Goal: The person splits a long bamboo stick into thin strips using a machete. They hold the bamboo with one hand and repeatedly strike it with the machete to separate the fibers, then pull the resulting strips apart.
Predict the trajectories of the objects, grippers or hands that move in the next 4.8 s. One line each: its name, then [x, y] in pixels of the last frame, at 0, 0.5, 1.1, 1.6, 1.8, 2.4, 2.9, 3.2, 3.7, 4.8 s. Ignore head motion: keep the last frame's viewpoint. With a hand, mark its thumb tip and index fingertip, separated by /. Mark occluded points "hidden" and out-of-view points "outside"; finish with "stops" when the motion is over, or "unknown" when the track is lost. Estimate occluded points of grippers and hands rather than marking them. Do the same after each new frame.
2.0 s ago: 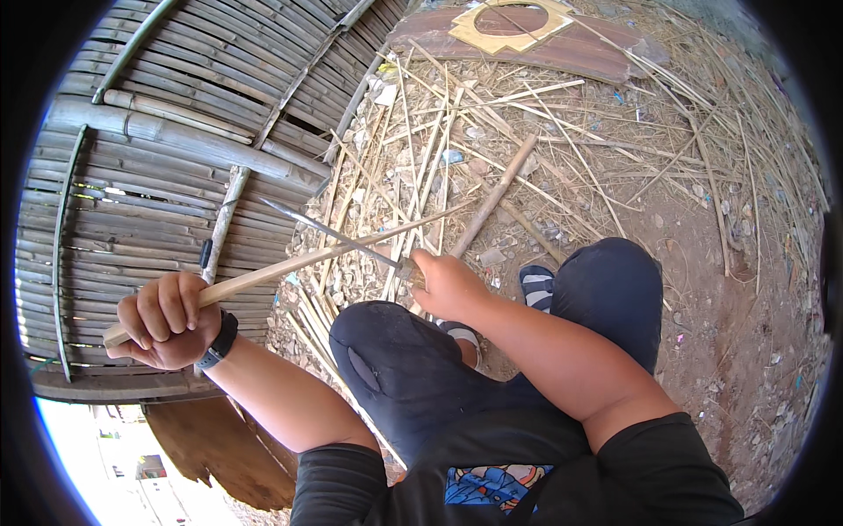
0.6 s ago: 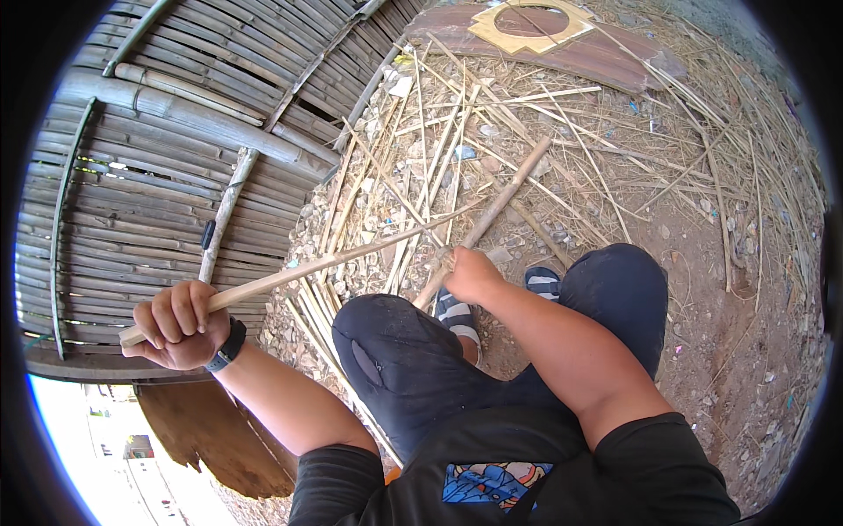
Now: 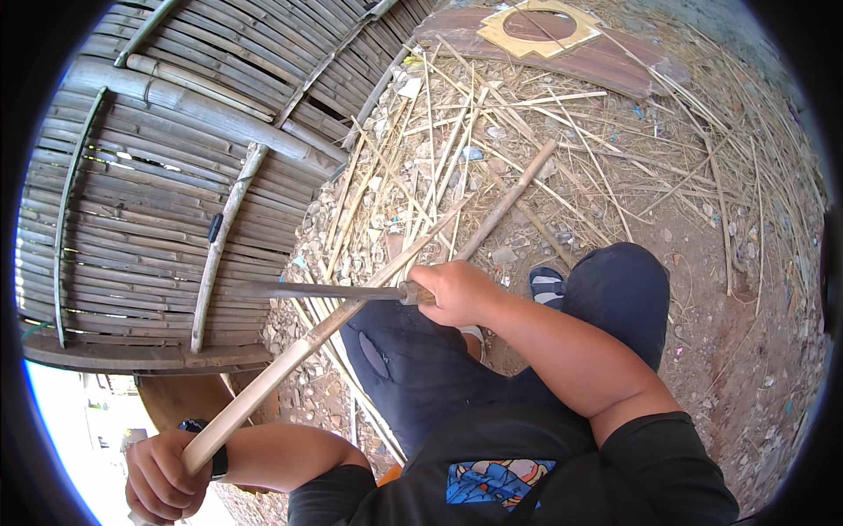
machete with wooden handle: [345, 292] [370, 239] [401, 226] [402, 244] [370, 245] [415, 235] [401, 233] [412, 224] [428, 219] [373, 226]
long flat bamboo strip: [320, 334] [309, 338] [295, 326] [291, 300] [283, 292] [290, 281] [287, 257] [293, 246] [290, 242] [295, 239]
left hand: [157, 523]/[171, 510] outside [118, 472]/[149, 463] [97, 392]/[128, 384] [91, 372]/[124, 362] [78, 362]/[115, 350] [78, 328]/[105, 288] [77, 312]/[105, 273] [79, 296]/[107, 266] [78, 282]/[107, 266]
right hand: [426, 303]/[426, 281] [447, 267]/[448, 246] [450, 276]/[449, 253] [445, 289]/[446, 269] [435, 291]/[434, 271] [449, 281]/[454, 261] [436, 285]/[442, 269] [439, 283]/[442, 264] [456, 276]/[461, 261] [432, 282]/[435, 259]

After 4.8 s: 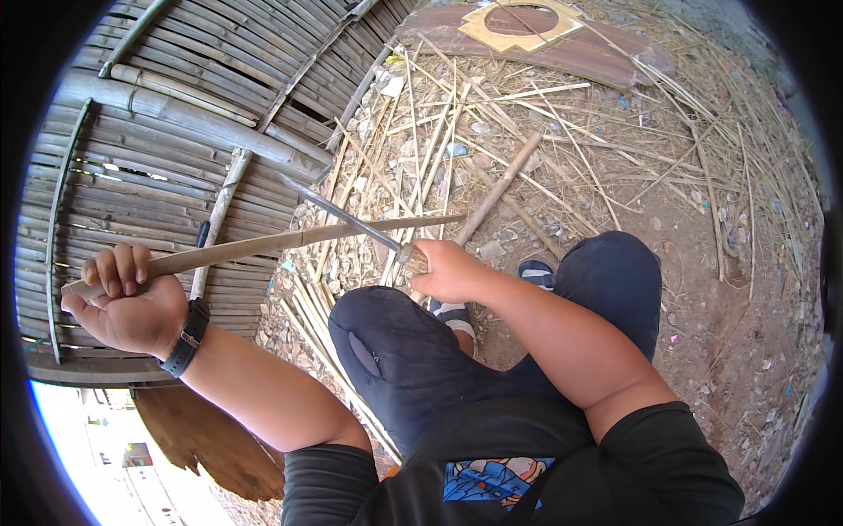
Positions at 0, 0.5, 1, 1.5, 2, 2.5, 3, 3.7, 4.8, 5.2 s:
machete with wooden handle: [358, 225] [389, 212] [419, 217] [407, 223] [422, 225] [380, 232] [364, 237] [453, 232] [459, 231] [401, 230]
long flat bamboo strip: [279, 241] [277, 246] [278, 254] [286, 246] [284, 233] [292, 228] [287, 227] [285, 238] [289, 263] [290, 261]
left hand: [68, 293]/[95, 276] [65, 304]/[96, 297] [71, 315]/[100, 316] [72, 295]/[100, 298] [79, 255]/[98, 264] [82, 257]/[98, 269] [78, 254]/[99, 263] [86, 273]/[111, 278] [105, 318]/[128, 320] [100, 319]/[124, 325]
right hand: [420, 279]/[422, 256] [432, 271]/[438, 250] [442, 274]/[448, 258] [432, 276]/[439, 260] [431, 275]/[437, 261] [427, 275]/[433, 262] [419, 277]/[427, 265] [455, 273]/[462, 261] [465, 273]/[475, 268] [439, 276]/[444, 263]

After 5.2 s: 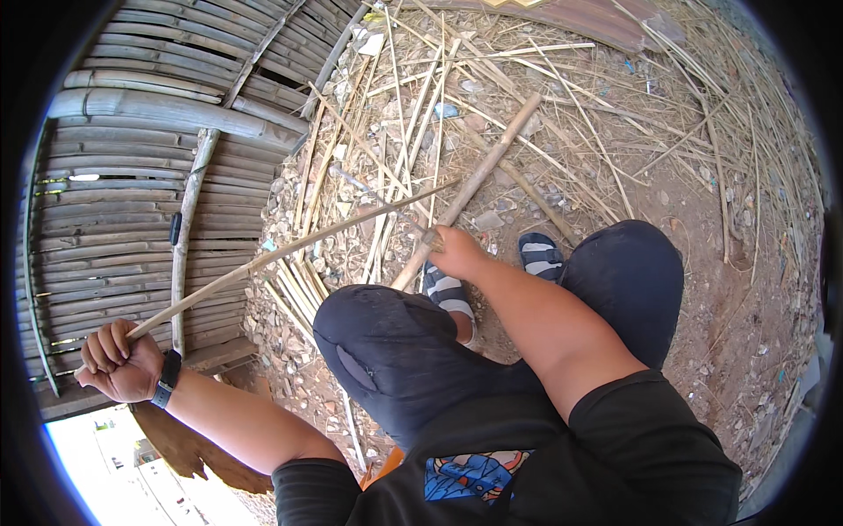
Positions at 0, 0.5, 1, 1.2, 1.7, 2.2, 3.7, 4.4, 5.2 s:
machete with wooden handle: [387, 205] [347, 224] [336, 235] [422, 202] [439, 203] [440, 204] [431, 204] [325, 211] [424, 208]
long flat bamboo strip: [263, 260] [261, 264] [255, 266] [260, 267] [265, 268] [265, 262] [264, 257] [256, 256] [274, 276]
left hand: [78, 374]/[101, 372] [74, 389]/[93, 382] [74, 387]/[94, 380] [78, 393]/[98, 383] [75, 403]/[94, 394] [72, 395]/[90, 388] [73, 372]/[93, 368] [66, 376]/[92, 370] [77, 423]/[96, 411]
right hand: [433, 256]/[436, 240] [407, 262]/[410, 243] [398, 264]/[397, 244] [440, 248]/[446, 235] [442, 248]/[450, 237] [436, 252]/[445, 237] [435, 252]/[442, 238] [389, 258]/[390, 239] [436, 256]/[443, 239]

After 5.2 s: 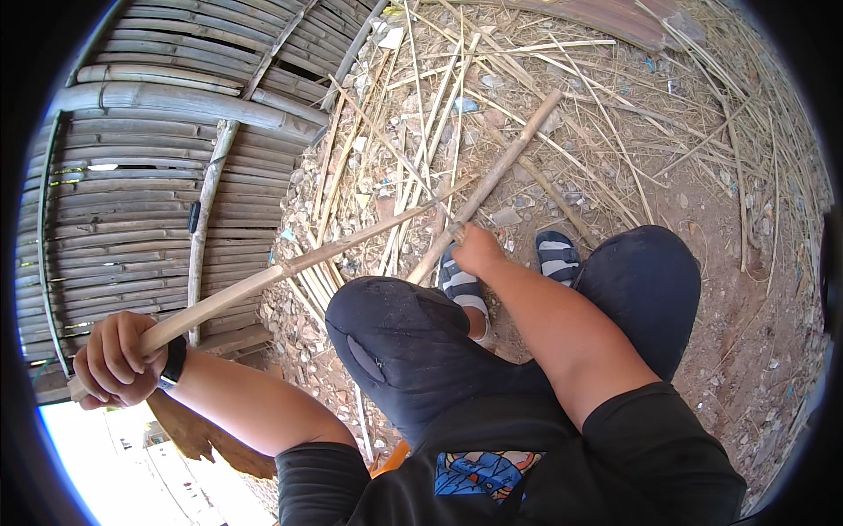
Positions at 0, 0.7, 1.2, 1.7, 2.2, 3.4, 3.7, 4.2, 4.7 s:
machete with wooden handle: [439, 204] [469, 188] [425, 128] outside outside [442, 24] [404, 94] [421, 80] [427, 52]
long flat bamboo strip: [286, 270] [285, 270] [251, 365] [422, 91] [499, 44] [363, 109] [378, 113] [382, 99] [397, 90]
left hand: [88, 406]/[108, 395] [99, 426]/[118, 415] outside/[158, 507] [203, 346]/[197, 366] [427, 159]/[396, 124] [332, 185]/[328, 196] [332, 189]/[327, 200] [329, 186]/[323, 195] [349, 187]/[339, 203]
right hand: [450, 252]/[457, 236] [453, 231]/[457, 233] [417, 184]/[417, 179] [438, 52]/[446, 48] [433, 87]/[433, 72] [523, 81]/[532, 63] [504, 98]/[505, 80] [519, 92]/[526, 72] [521, 77]/[531, 60]

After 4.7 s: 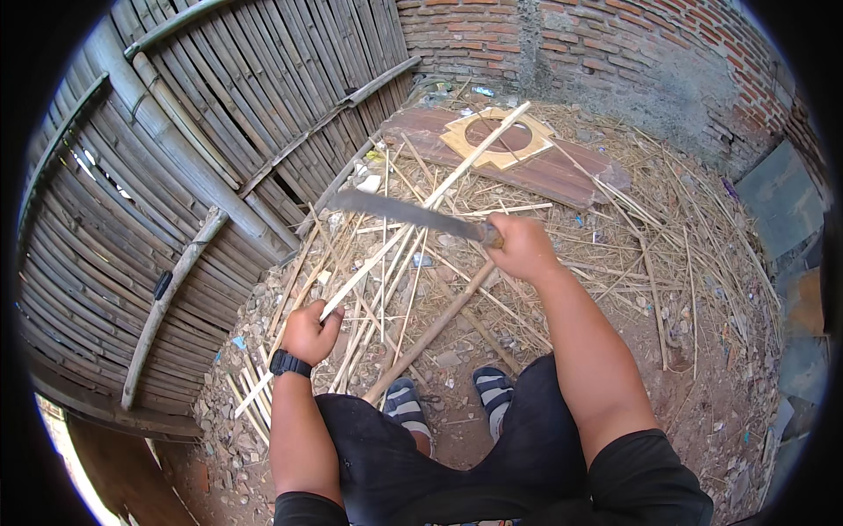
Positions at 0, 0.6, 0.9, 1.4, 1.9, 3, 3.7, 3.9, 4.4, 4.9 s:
machete with wooden handle: [424, 217] [503, 160] [408, 244] [404, 248] [410, 242] [432, 222] [431, 217] [510, 168] [465, 185] [491, 161]
long flat bamboo strip: [393, 241] [377, 259] [384, 248] [396, 254] [395, 251] [371, 247] [367, 254] [368, 270] [383, 253] [385, 261]
right hand: [486, 246]/[495, 234] [513, 221]/[525, 216] [484, 259]/[485, 240] [480, 250]/[483, 233] [489, 246]/[492, 234] [489, 257]/[496, 246] [495, 250]/[502, 238] [522, 228]/[531, 224] [498, 231]/[507, 223] [507, 220]/[522, 216]

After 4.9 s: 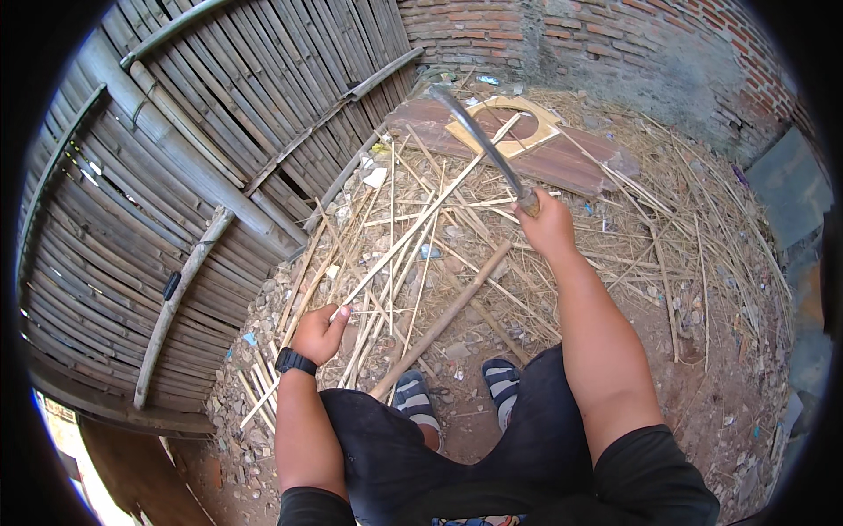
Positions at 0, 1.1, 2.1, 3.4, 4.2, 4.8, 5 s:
machete with wooden handle: [490, 150] [482, 157] [462, 162] [416, 213] [445, 188] [509, 145] [501, 148]
long flat bamboo strip: [387, 255] [367, 247] [320, 296] [281, 314] [329, 329] [331, 340] [336, 341]
left hand: [348, 309]/[340, 326] [331, 295]/[314, 311] [274, 382]/[256, 391] [258, 407]/[247, 419] [270, 419]/[263, 421] stops
right hand: [509, 209]/[525, 205] [508, 217]/[521, 210] [502, 221]/[513, 209] [486, 249]/[488, 226] [490, 237]/[500, 219] [486, 210]/[494, 211] [487, 215]/[496, 212]

